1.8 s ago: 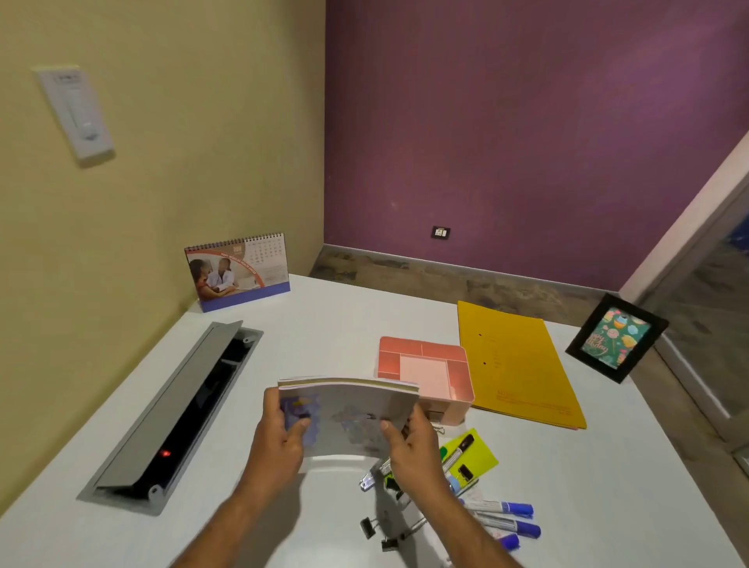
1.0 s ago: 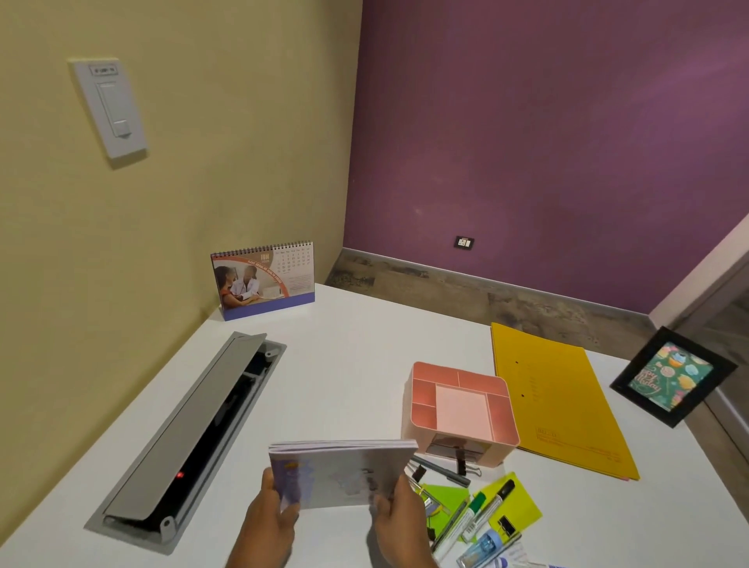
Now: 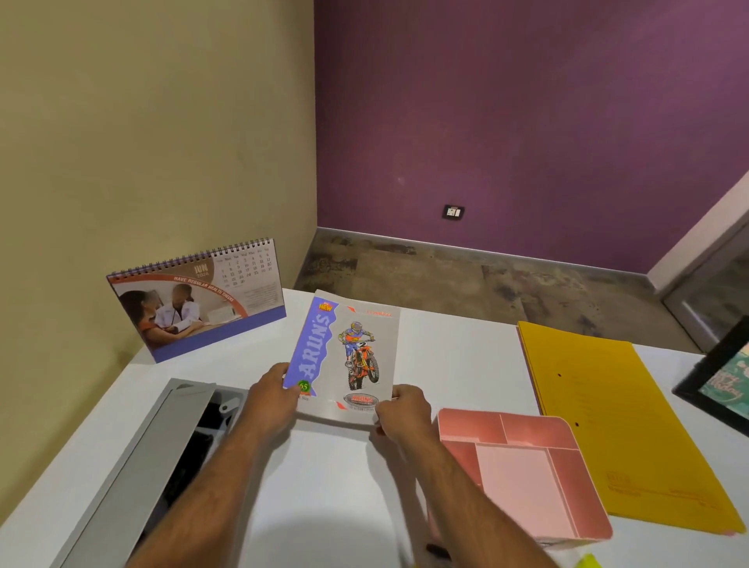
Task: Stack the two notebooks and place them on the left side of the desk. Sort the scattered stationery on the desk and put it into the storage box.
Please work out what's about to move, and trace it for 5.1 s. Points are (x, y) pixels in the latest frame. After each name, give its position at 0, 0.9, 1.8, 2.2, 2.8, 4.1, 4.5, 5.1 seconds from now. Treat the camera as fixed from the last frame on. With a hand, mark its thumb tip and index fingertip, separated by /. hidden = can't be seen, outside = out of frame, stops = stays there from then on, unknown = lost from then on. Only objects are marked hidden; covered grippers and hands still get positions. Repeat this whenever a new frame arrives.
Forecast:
small metal tool with yellow ends: outside outside outside outside outside (492, 481) (455, 465) (459, 465)
small glue bottle with blue cap: hidden hidden hidden hidden hidden outside outside (504, 561)
left hand: (297, 381)/(299, 373) (321, 383)/(294, 371) outside/(412, 523) outside outside outside outside outside/(487, 557)
right hand: (380, 413)/(371, 402) (375, 381)/(392, 363) outside/(532, 524) outside outside (500, 489)/(483, 436) (476, 477)/(462, 466) (508, 533)/(506, 515)

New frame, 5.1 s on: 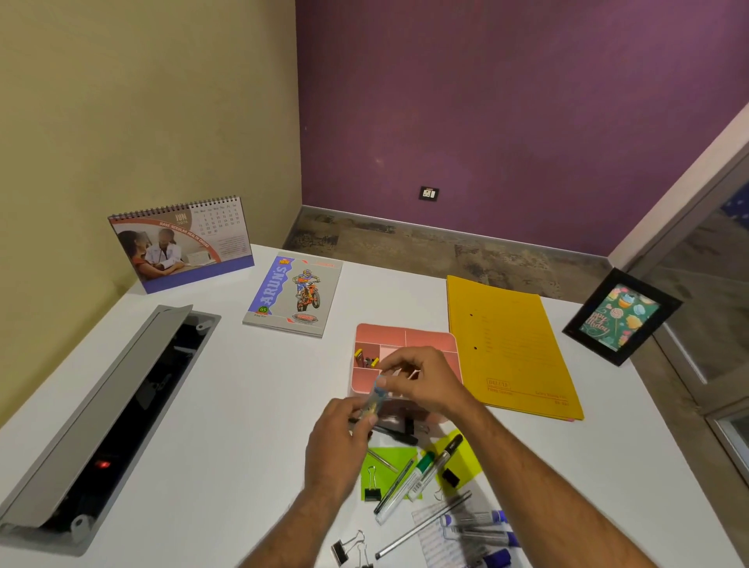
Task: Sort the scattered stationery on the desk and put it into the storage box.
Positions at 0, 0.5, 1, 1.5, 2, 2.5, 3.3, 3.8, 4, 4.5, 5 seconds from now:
small glue bottle with blue cap: (376, 399) (379, 357) (366, 380) (369, 388) stops
pen with yellow cap: (378, 457) (378, 457) (360, 446) (367, 437) (445, 389) (462, 386) (455, 396) stops
dark gray pen: (390, 432) (390, 432) (390, 432) (390, 432) (390, 432) (383, 429) (411, 426) (456, 385) (486, 365) (473, 390) (467, 393)
slim pen with black cap: (393, 486) (393, 486) (393, 486) (393, 486) (393, 486) (393, 486) (393, 486) (393, 486) (400, 483) (418, 475) (427, 484)
left hand: (371, 414)/(368, 402) (340, 443)/(343, 418) (322, 472)/(325, 457) (348, 423)/(356, 427) (384, 423)/(381, 416) (372, 440)/(387, 416) (401, 444)/(405, 428) (418, 434)/(407, 426) (413, 462)/(401, 459) (422, 484)/(403, 473) (429, 499)/(410, 482)
right hand: (377, 380)/(379, 371) (384, 352)/(387, 346) (366, 382)/(367, 381) (373, 432)/(366, 402) (442, 382)/(451, 351) (465, 381)/(454, 377) (456, 411)/(468, 395) (489, 373)/(499, 365) (500, 360)/(506, 359) (464, 384)/(464, 378) (482, 387)/(492, 368)

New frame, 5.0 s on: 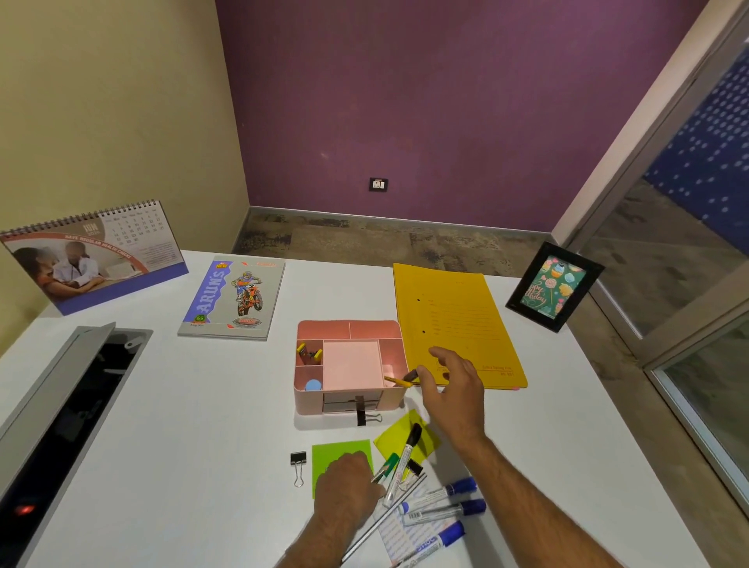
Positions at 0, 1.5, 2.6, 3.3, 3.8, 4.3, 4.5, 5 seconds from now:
slim pen with black cap: (380, 472) (403, 380) hidden hidden hidden hidden hidden hidden
long silver pen: (385, 515) (395, 504) (391, 386) (405, 349) (395, 373) (388, 374) stops
white marker with green cap: (386, 466) (386, 466) (386, 466) (386, 466) (386, 466) (386, 466) (386, 466) (378, 481)
left hand: (382, 486)/(364, 473) (381, 538)/(371, 520) (354, 433)/(341, 426) (265, 464)/(255, 445) (266, 466)/(254, 448) (268, 462)/(257, 447) (289, 449)/(283, 440) (366, 486)/(361, 476)
right hand: (422, 369)/(431, 349) (399, 380)/(397, 380) (415, 354)/(421, 338) (418, 341)/(425, 330) (402, 373)/(402, 369) (434, 391)/(437, 375) (438, 414)/(438, 404) (433, 439)/(434, 430)

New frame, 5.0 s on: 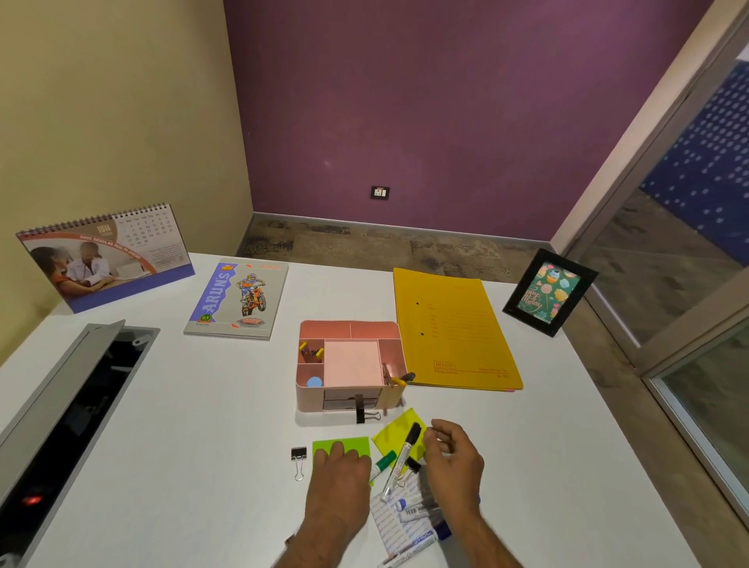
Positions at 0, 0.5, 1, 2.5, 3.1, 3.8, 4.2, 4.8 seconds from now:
white marker with green cap: (377, 468) (420, 437) (430, 306) (402, 331) stops
white marker with black cap: (401, 461) (405, 456) (407, 452) (435, 343) (398, 330) stops
white marker with blue cap: (414, 502) (414, 502) (414, 502) (414, 502) (438, 488) (422, 441) (425, 398) (410, 315)
white marker with dark blue cap: (424, 513) (424, 513) (424, 513) (424, 513) (424, 513) (419, 457) stops
left hand: (365, 479)/(360, 470) (414, 453)/(407, 439) (403, 476)/(389, 463) (430, 461)/(406, 453) (422, 515)/(408, 486) (403, 450)/(396, 449) (411, 417)/(404, 403) (404, 491)/(395, 477)
right hand: (430, 435)/(431, 426) (420, 429)/(427, 411) (426, 309)/(440, 306) (455, 330)/(467, 323) (403, 325)/(404, 313) (451, 348)/(455, 341) (430, 377)/(436, 364) (407, 315)/(415, 304)

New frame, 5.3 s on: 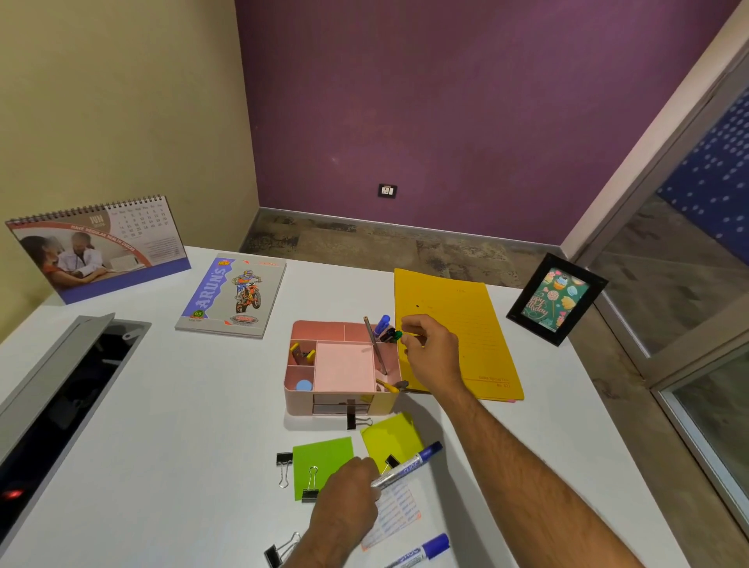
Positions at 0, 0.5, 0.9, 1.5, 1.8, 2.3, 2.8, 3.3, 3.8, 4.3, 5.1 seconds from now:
white marker with dark blue cap: (407, 466) (402, 403) (409, 364) (393, 323) (384, 334) (382, 334) (379, 334) hidden hidden hidden hidden
white marker with blue cap: (419, 554) (419, 554) (419, 554) (419, 549) (417, 517) (376, 381) (370, 318) (361, 319) (358, 327) (363, 334) (363, 334)
left hand: (375, 482)/(376, 476) (380, 436)/(390, 435) (415, 462)/(394, 455) (395, 547)/(397, 531) (414, 535)/(402, 530) (373, 401)/(377, 391) (305, 380)/(300, 380) (263, 449)/(246, 431) (264, 447)/(249, 426) stops
right hand: (408, 336)/(405, 322) (416, 361)/(418, 352) (425, 342)/(432, 332) (394, 319)/(398, 313) (395, 330)/(395, 321) (378, 350)/(380, 341) (383, 303)/(388, 289) (359, 307)/(360, 298) (354, 320)/(355, 324) (355, 330)/(360, 323) (339, 392)/(333, 405)

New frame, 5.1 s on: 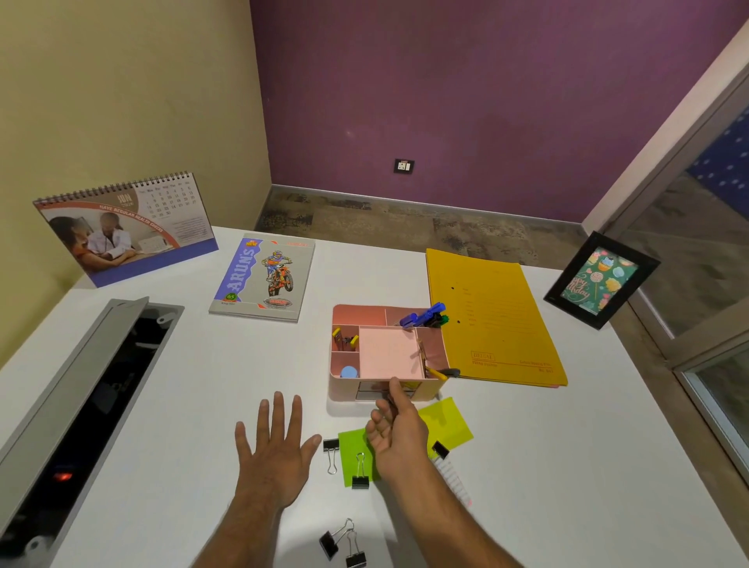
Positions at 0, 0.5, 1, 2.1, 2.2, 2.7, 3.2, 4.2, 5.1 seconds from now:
clear plastic organizer drawer: (387, 389) (387, 392) (390, 409) stops
black binder clip: (331, 451) (331, 451) (331, 451) (331, 455) (332, 457) (324, 453) (343, 396) (365, 400) (378, 408)
dark binder clip: (391, 404) hidden hidden (394, 426) (397, 433) (399, 448) (400, 443) (406, 396) (390, 400)
black binder clip: (360, 477) (360, 477) (360, 477) (360, 477) (360, 477) (360, 477) (360, 477) (360, 477) (348, 494)
green sticky note pad: (357, 456) (357, 456) (357, 456) (371, 460) (370, 466) (370, 481) stops
left hand: (309, 431)/(290, 410) (310, 432)/(291, 411) (310, 430)/(286, 396) (326, 454)/(325, 459) (325, 455)/(322, 463) (321, 455)/(315, 458) (350, 403)/(352, 388) (385, 400)/(384, 401) (358, 513)/(325, 503)
right hand: (388, 380)/(379, 393) (384, 382)/(374, 392) (386, 422)/(377, 430) (408, 450)/(404, 438) (410, 453)/(405, 449) (417, 463)/(411, 459) (418, 480)/(410, 472) (421, 408)/(420, 407) (405, 434)/(399, 433)

